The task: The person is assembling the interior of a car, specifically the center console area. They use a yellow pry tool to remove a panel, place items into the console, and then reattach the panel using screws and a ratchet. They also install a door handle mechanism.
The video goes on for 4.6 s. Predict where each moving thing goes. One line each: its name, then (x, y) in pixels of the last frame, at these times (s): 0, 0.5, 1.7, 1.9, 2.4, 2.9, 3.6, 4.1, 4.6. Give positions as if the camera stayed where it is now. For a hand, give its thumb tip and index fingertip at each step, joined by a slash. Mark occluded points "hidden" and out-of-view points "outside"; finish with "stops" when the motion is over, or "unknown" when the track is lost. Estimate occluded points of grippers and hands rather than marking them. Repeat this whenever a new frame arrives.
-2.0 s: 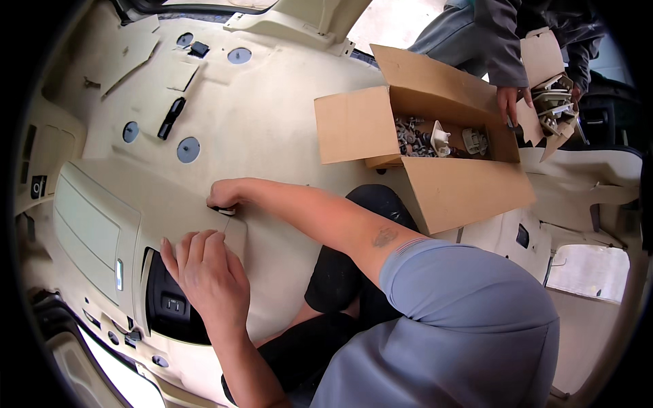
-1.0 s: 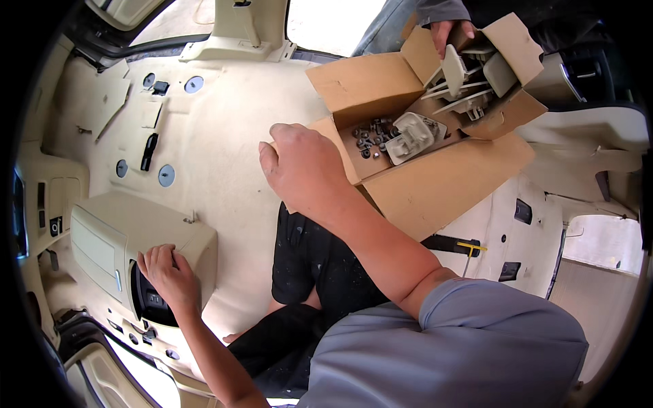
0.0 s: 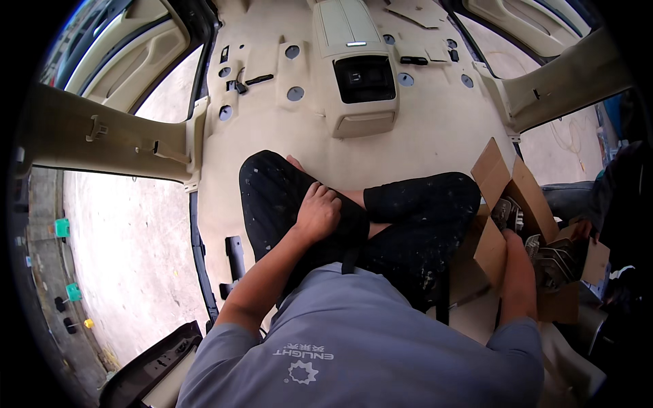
beige plastic trim cover with rectangular slot: hidden hidden hidden (528, 236) (453, 189) (415, 182) (404, 231) (363, 260) (303, 97)
left hand: (336, 211)/(335, 207) (332, 205)/(329, 204) (331, 204)/(328, 205) (338, 205)/(334, 204) (411, 181)/(420, 183) (375, 175)/(385, 179) (370, 209)/(379, 208) (321, 235)/(320, 219) (234, 137)/(232, 141)
right hand: (499, 240)/(506, 241) (497, 244)/(503, 241) (505, 240)/(509, 239) (536, 236)/(536, 239) (487, 196)/(479, 190) (484, 198)/(457, 215) (425, 207)/(390, 203) (332, 261)/(326, 222) (265, 100)/(288, 67)

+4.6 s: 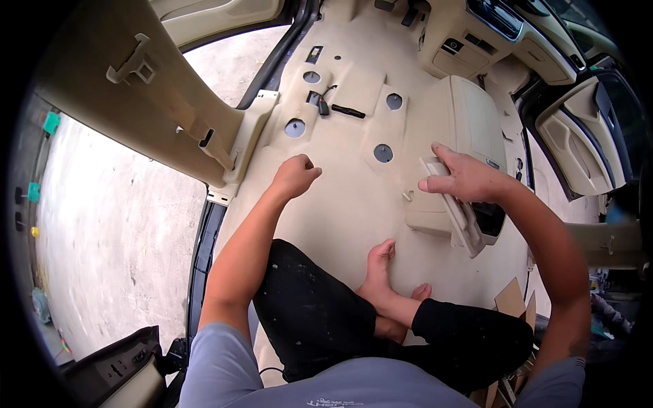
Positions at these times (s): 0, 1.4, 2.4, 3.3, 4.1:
beige plastic trim cover with rectangular slot: (454, 206) (359, 87) (357, 67) (325, 56) (340, 45)
left hand: (318, 172)/(309, 171) (303, 69)/(296, 64) (297, 70)/(297, 66) (299, 71)/(301, 69) (301, 54)/(300, 54)
right hand: (423, 187)/(441, 150) (367, 71)/(364, 73) (361, 54)/(357, 59) (336, 33)/(338, 41) (350, 35)/(347, 36)

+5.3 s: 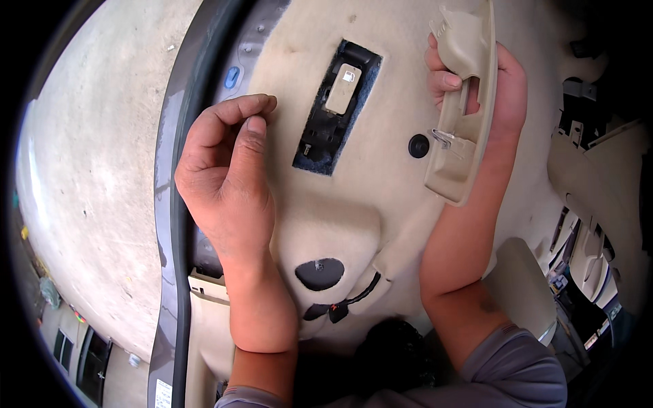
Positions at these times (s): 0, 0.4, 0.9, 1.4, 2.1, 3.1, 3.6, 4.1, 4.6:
beige plastic trim cover with rectangular slot: (464, 100) (478, 111) (377, 111) (371, 87) (441, 35) (390, 78) (388, 93) (389, 91) (416, 79)
left hand: (254, 117)/(259, 100) (310, 135)/(306, 114) (415, 226)/(374, 126) (412, 165)/(372, 89) (337, 110)/(340, 68) (321, 97)/(324, 87) (319, 104)/(333, 92) (316, 108)/(330, 95) (316, 102)/(328, 94)
right hand: (467, 37)/(456, 32) (468, 41)/(432, 39) (382, 44)/(389, 43) (401, 137)/(374, 67) (446, 53)/(449, 17) (406, 92)/(398, 52) (394, 120)/(391, 82) (394, 118)/(393, 86) (418, 91)/(416, 75)

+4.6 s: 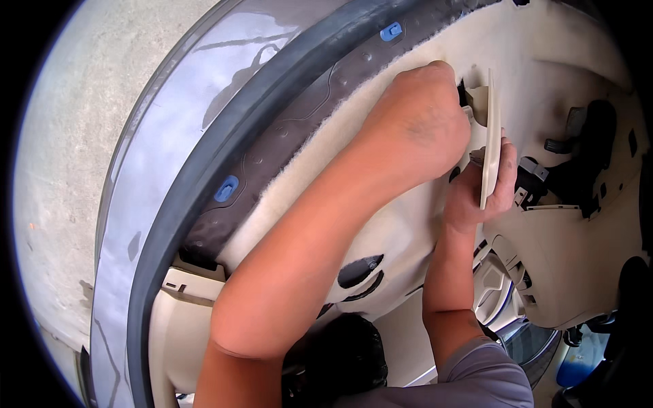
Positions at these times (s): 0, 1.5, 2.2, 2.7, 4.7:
beige plastic trim cover with rectangular slot: (491, 138) (442, 120) (436, 119) (432, 123) (420, 106)
left hand: (433, 110)/(440, 110) (421, 128)/(408, 111) (433, 105)/(407, 97) (425, 113)/(397, 111) (432, 76)/(426, 48)
right hand: (485, 145)/(495, 137) (420, 154)/(431, 137) (428, 158)/(431, 126) (484, 57)/(475, 60) (440, 123)/(430, 118)

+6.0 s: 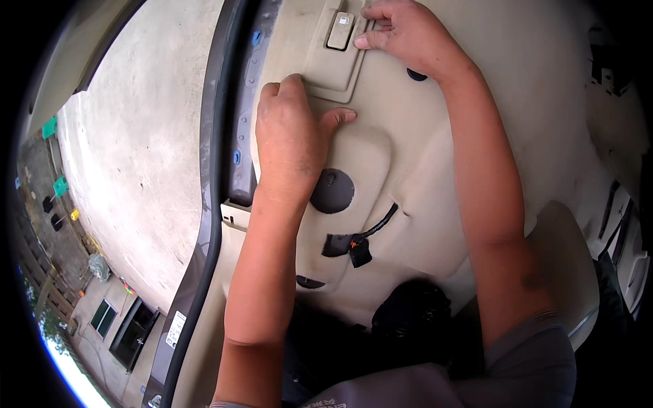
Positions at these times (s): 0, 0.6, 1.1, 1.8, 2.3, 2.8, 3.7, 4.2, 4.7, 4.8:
beige plastic trim cover with rectangular slot: (337, 46) (342, 45) (337, 47) (347, 37) (344, 42) (340, 49) stops
left hand: (344, 118)/(297, 91) (344, 111)/(297, 89) (341, 101)/(302, 104) (355, 84)/(306, 43) (374, 24)/outside (304, 292)/(288, 273) (312, 332)/(327, 332) (271, 354)/(282, 352) (282, 357)/(288, 352) (320, 359)/(324, 355)
right hand: (359, 38)/(362, 23) (362, 45)/(373, 18) outside/(294, 14) (469, 104)/(472, 107) (461, 102)/(465, 97) (457, 92)/(460, 89) (439, 357)/(437, 346) (400, 357)/(394, 359) (395, 343)/(389, 345) (391, 346)/(388, 345)

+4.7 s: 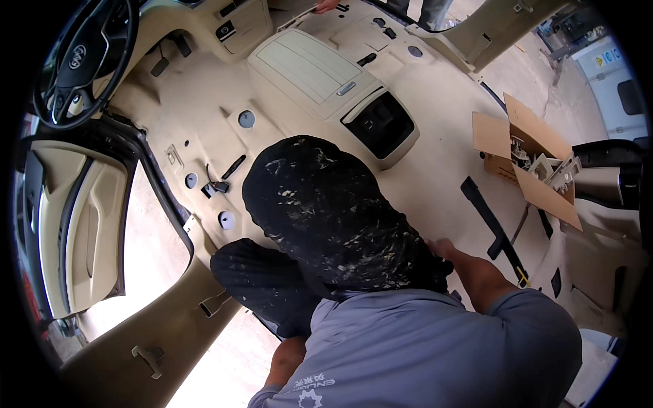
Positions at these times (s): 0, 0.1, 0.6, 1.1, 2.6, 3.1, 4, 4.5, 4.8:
left hand: (303, 321)/(317, 322) (333, 296)/(346, 298) (379, 221)/(388, 222) (379, 249)/(383, 251) (392, 145)/(391, 117) (394, 141)/(394, 112) (406, 143)/(407, 124) (375, 123)/(368, 118) (495, 121)/(495, 112)
right hand: (424, 242)/(431, 251) (432, 249)/(437, 254) (447, 251)/(452, 253) (445, 260)/(449, 261) (469, 267)/(470, 254) (498, 251)/(500, 247) (525, 235)/(529, 235) unknown

